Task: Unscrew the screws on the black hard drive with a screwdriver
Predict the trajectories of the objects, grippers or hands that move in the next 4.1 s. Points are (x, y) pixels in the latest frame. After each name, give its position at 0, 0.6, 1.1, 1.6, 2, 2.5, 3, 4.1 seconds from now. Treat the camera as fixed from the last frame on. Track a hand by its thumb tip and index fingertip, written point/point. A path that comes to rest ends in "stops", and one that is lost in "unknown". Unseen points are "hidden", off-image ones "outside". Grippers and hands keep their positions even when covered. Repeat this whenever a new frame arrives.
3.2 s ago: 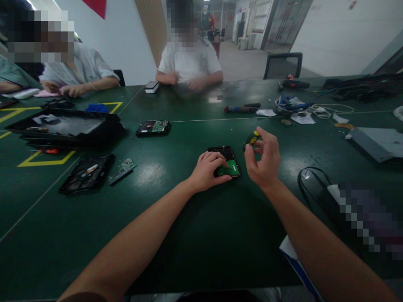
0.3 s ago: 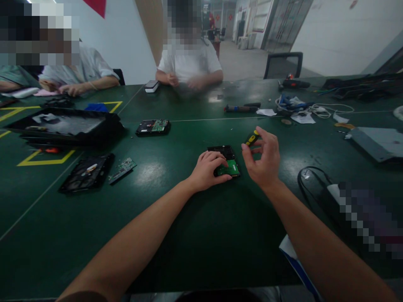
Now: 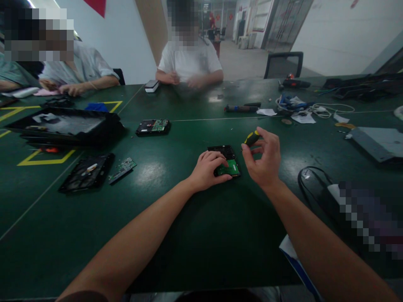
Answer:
black and yellow screwdriver: (249, 142) (248, 141) (248, 141) (249, 140) (248, 141) (249, 141) (249, 143) (258, 151)
right hand: (246, 147)/(257, 126) (248, 148)/(258, 126) (247, 147)/(258, 127) (247, 148)/(258, 126) (248, 148)/(258, 126) (247, 147)/(257, 125) (246, 147)/(258, 126) (262, 140)/(265, 130)

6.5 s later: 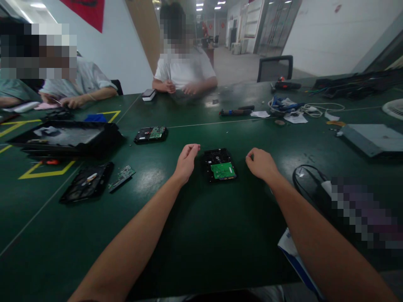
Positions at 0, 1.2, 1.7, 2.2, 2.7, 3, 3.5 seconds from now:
black and yellow screwdriver: hidden (246, 175) (249, 178) (253, 172) (266, 178) (262, 175) (256, 170)
black hard drive with green circuit board: (220, 166) (220, 166) (220, 166) (220, 166) (222, 179) (222, 179) (221, 171)
left hand: (197, 145)/(200, 147) (228, 158)/(230, 159) (227, 158)/(229, 159) (216, 157)/(216, 160) (205, 159)/(206, 162) (207, 161)/(207, 164) (202, 160)/(202, 162)
right hand: (248, 156)/(248, 157) (228, 164)/(230, 165) (228, 159)/(231, 161) (235, 152)/(233, 150) (241, 162)/(246, 162) (241, 159)/(245, 160) (245, 152)/(244, 151)

